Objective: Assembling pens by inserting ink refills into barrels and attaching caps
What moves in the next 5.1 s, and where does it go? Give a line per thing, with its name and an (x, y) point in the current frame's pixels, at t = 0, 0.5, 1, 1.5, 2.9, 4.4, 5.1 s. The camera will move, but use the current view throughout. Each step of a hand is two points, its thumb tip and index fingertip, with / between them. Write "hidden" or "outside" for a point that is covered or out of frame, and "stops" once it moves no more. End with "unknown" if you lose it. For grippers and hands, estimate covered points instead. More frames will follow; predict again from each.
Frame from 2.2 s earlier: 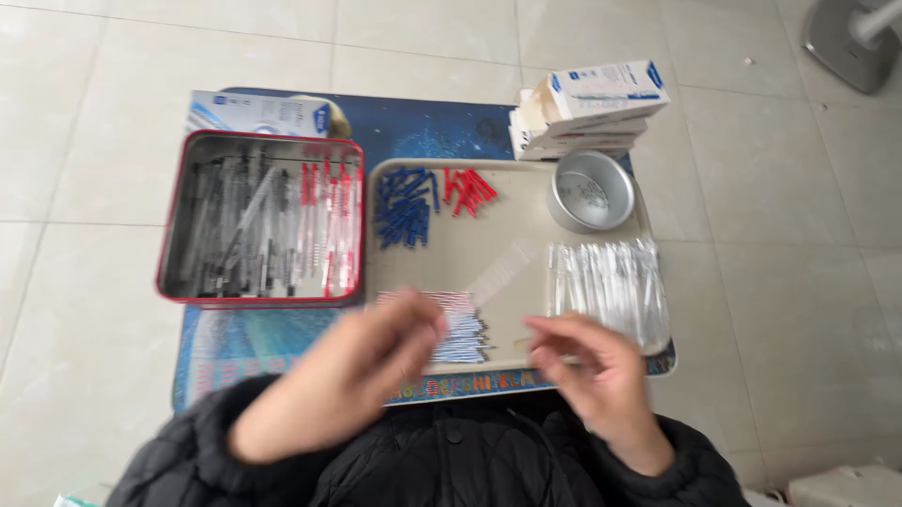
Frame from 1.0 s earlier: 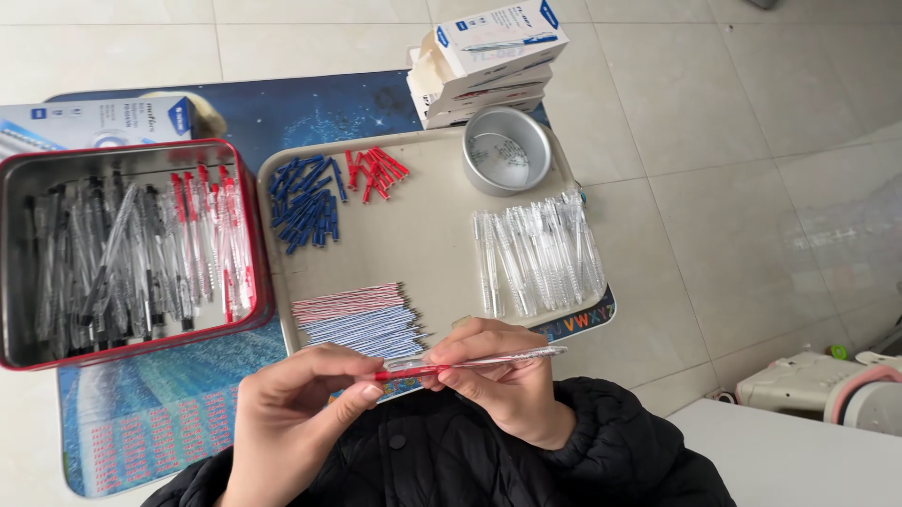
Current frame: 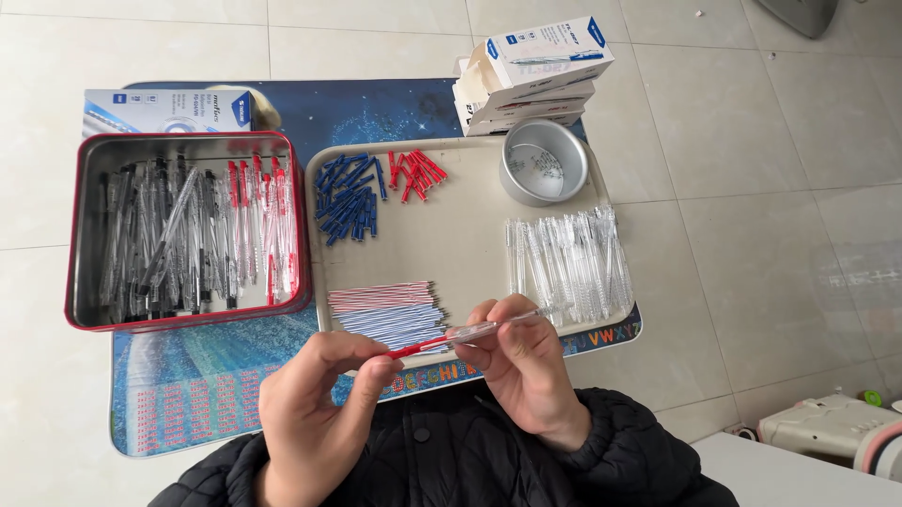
clear pen barrel: (505, 323) (553, 296) (573, 309) (545, 304) (541, 272) hidden hidden
red pen cap with clip: (416, 348) (393, 258) hidden hidden hidden hidden hidden
red ink refill: hidden hidden (548, 309) (453, 334) (390, 275) (382, 280) (382, 280)
clear pen barrel: hidden hidden hidden hidden hidden (236, 209) (346, 293)
left hand: (387, 357)/(381, 359) (375, 274)/(372, 286) (465, 240)/(426, 271) (415, 352)/(419, 365) (359, 300)/(365, 277) (229, 246)/(216, 230) (432, 389)/(422, 379)
right hand: (505, 329)/(491, 325) (544, 301)/(533, 293) (527, 311)/(515, 299) (497, 314)/(486, 312) (548, 281)/(548, 278) (487, 290)/(488, 277) (449, 380)/(439, 374)

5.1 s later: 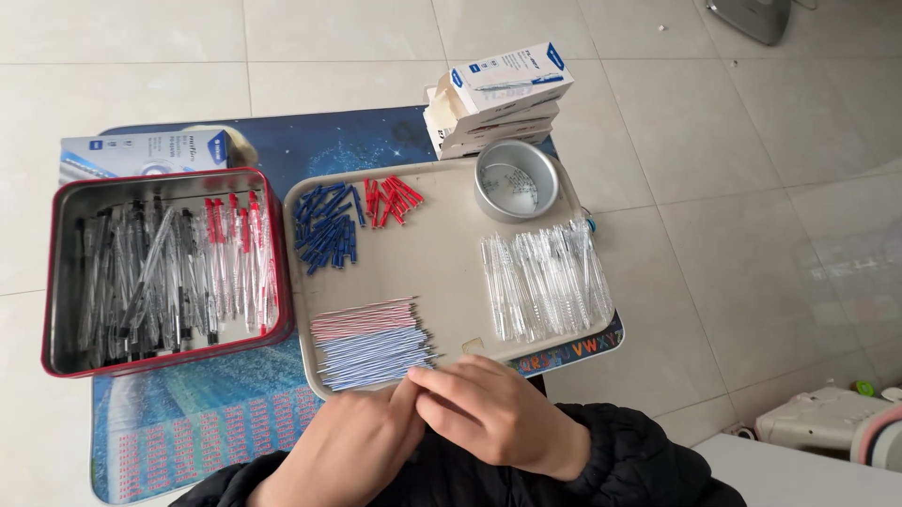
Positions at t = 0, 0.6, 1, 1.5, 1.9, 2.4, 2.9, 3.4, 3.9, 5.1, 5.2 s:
clear pen barrel: (319, 326) (423, 392) (421, 391) (426, 368) (444, 356) (472, 342) (494, 315) (427, 344) (447, 352) (568, 169) (564, 163)
red pen cap with clip: hidden (401, 401) (404, 403) (374, 382) (377, 365) (387, 237) hidden hidden hidden hidden hidden
red ink refill: hidden hidden hidden hidden hidden hidden (459, 321) (395, 353) (370, 361) (364, 300) (362, 302)
left hand: (421, 413)/(411, 403) (388, 418)/(385, 401) (391, 428)/(390, 402) (341, 384)/(347, 388) (358, 391)/(350, 389) (365, 290)/(382, 259) (432, 304)/(457, 303) (350, 377)/(371, 378) (313, 391)/(333, 386) (338, 314)/(338, 316) (348, 303)/(340, 310)
right hand: (432, 404)/(424, 398) (442, 397)/(434, 389) (439, 399)/(432, 381) (449, 373)/(441, 358) (455, 365)/(454, 352) (480, 349)/(479, 340) (512, 313)/(483, 315) (399, 357)/(395, 364) (468, 358)/(450, 344) (553, 185)/(555, 186) (555, 171)/(555, 178)

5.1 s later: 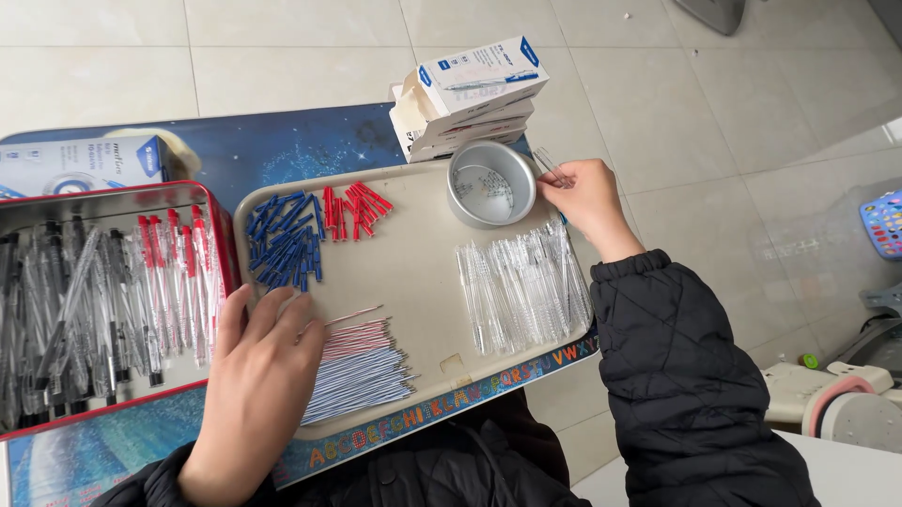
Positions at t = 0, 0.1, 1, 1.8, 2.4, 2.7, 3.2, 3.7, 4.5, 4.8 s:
clear pen barrel: (550, 169) (546, 163) (503, 286) (538, 274) (538, 274) hidden hidden hidden hidden hidden
clear pen barrel: hidden hidden hidden (201, 300) (191, 264) (159, 272) (446, 417) (466, 403) (367, 361) (364, 365)
red pen cap with clip: hidden hidden hidden hidden hidden hidden (413, 423) (436, 409) (303, 363) (299, 366)
left hand: (310, 341)/(310, 344) (320, 330)/(311, 338) (302, 344)/(292, 351) (166, 347)/(168, 356) (205, 316)/(185, 342) (104, 339)/(104, 343) (413, 431)/(392, 428) (414, 421)/(416, 413) (260, 354)/(269, 353) (256, 356)/(266, 358)
right hand: (535, 186)/(537, 186) (537, 172)/(536, 178) (505, 295)/(500, 285) (463, 320)/(466, 325) (431, 338)/(432, 352) (420, 357)/(422, 344) (458, 417)/(441, 400) (463, 407)/(465, 391) (539, 199)/(538, 196) (540, 194)/(536, 195)

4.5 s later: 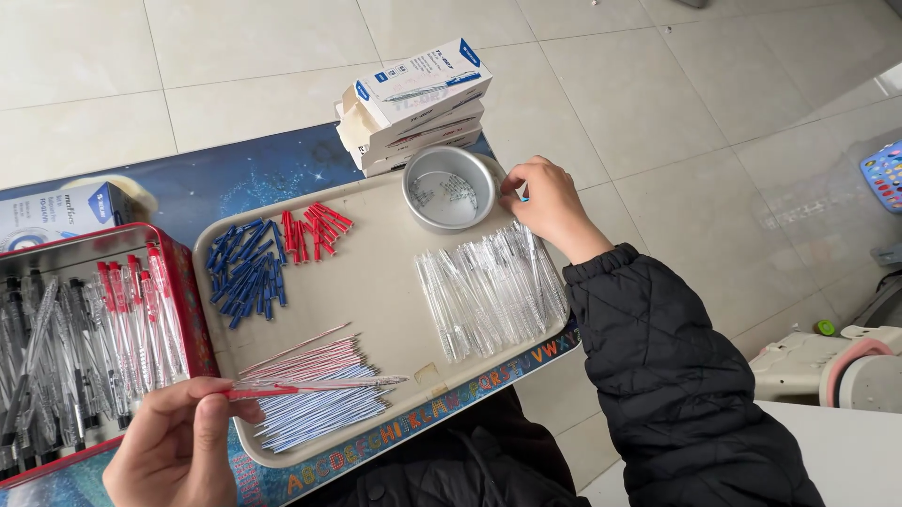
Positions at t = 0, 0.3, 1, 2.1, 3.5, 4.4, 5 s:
clear pen barrel: (324, 384) (321, 388) (318, 392) (315, 395) (379, 388) (342, 460) (388, 407)
red pen cap with clip: (261, 393) (257, 397) (253, 400) (252, 404) (336, 402) (324, 463) (306, 435)
left hand: (214, 389)/(224, 387) (209, 392)/(221, 392) (205, 396)/(214, 394) (203, 400)/(215, 398) (308, 422)/(305, 414) (310, 478)/(308, 463) (260, 449)/(267, 458)
right hand: (503, 198)/(501, 196) (503, 193)/(500, 195) (504, 189)/(502, 191) (517, 181)/(508, 189) (423, 386)/(413, 355) (351, 460)/(346, 445) (400, 407)/(389, 390)

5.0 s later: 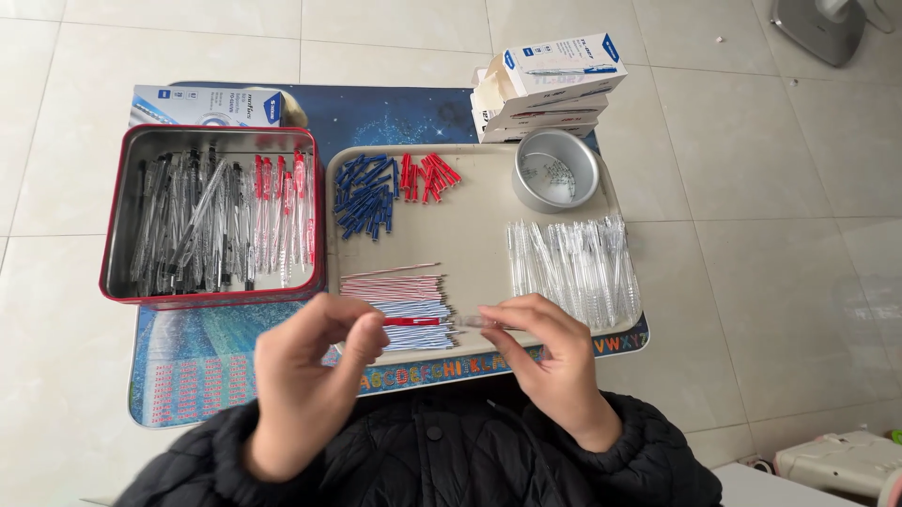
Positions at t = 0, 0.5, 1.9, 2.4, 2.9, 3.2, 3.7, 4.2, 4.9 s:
clear pen barrel: (479, 323) (526, 316) (525, 285) (594, 169) (493, 202) (483, 192) (577, 170) (562, 252) hidden
red pen cap with clip: (410, 321) (433, 167) hidden hidden hidden hidden hidden hidden hidden
red ink refill: hidden hidden (441, 307) (418, 309) (395, 294) (376, 295) (373, 270) hidden hidden
left hand: (375, 318)/(374, 330) (412, 194)/(411, 205) (403, 326)/(406, 338) (389, 327)/(392, 341) (367, 316)/(370, 331) (345, 320)/(354, 333) (330, 300)/(343, 278) (356, 270)/(365, 268) (242, 201)/(244, 201)
right hand: (484, 330)/(480, 311) (543, 319)/(528, 304) (529, 284)/(503, 285) (599, 178)/(589, 165) (516, 206)/(521, 213) (521, 201)/(509, 207) (568, 180)/(567, 193) (553, 261)/(564, 246) (535, 265)/(545, 244)

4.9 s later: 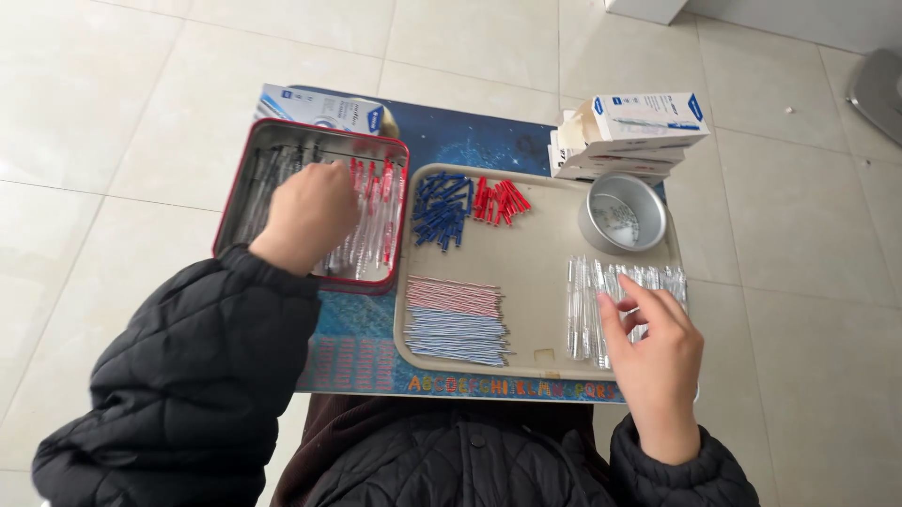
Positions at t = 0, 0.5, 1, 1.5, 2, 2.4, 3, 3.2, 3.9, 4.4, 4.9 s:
clear pen barrel: hidden hidden (366, 150) (528, 330) (533, 352) (527, 352) (537, 346) (543, 339) (622, 291) (582, 259) (607, 228)
red pen cap with clip: hidden hidden (370, 125) (494, 314) (505, 346) (498, 345) (494, 332) (496, 327) hidden hidden hidden
red ink refill: hidden hidden hidden hidden hidden hidden hidden hidden (597, 288) (517, 289) (468, 278)
left hand: (339, 197)/(339, 197) (367, 186)/(364, 188) (386, 145)/(348, 156) (497, 342)/(481, 315) (481, 350)/(491, 337) (481, 349)/(482, 347) (468, 317)/(461, 336) (467, 314)/(458, 331) (552, 246)/(554, 261) (496, 302)/(511, 306) (457, 277)/(461, 278)
right hand: (604, 300)/(616, 282) (587, 316)/(597, 295) (587, 321)/(591, 305) (543, 341)/(533, 314) (531, 356)/(539, 334) (526, 356)/(533, 337) (537, 356)/(538, 332) (549, 351)/(548, 330) (641, 296)/(623, 286) (576, 266)/(550, 273) (618, 244)/(604, 231)

